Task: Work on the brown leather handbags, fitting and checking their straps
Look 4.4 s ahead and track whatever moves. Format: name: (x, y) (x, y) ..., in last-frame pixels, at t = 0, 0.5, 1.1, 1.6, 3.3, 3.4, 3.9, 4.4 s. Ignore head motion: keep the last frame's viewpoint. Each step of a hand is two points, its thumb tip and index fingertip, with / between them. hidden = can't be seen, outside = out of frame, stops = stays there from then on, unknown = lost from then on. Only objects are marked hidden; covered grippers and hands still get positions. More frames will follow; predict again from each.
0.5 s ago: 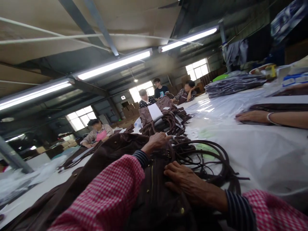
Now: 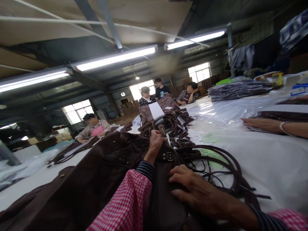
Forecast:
brown leather handbag with brass zipper and buckles: (142, 187) (138, 185) (138, 187) (138, 188) (131, 223) (131, 226) outside outside
left hand: (167, 139)/(161, 133) (163, 134)/(160, 136) (162, 136)/(161, 140) (163, 137)/(161, 139) (139, 216)/(138, 227) (140, 220)/outside (137, 219)/(134, 221) (133, 230)/outside
right hand: (175, 190)/(171, 187) (167, 146)/(173, 149) (175, 154)/(182, 157) (189, 188)/(197, 198) outside outside/(200, 224) (191, 230)/outside (192, 214)/(193, 218)

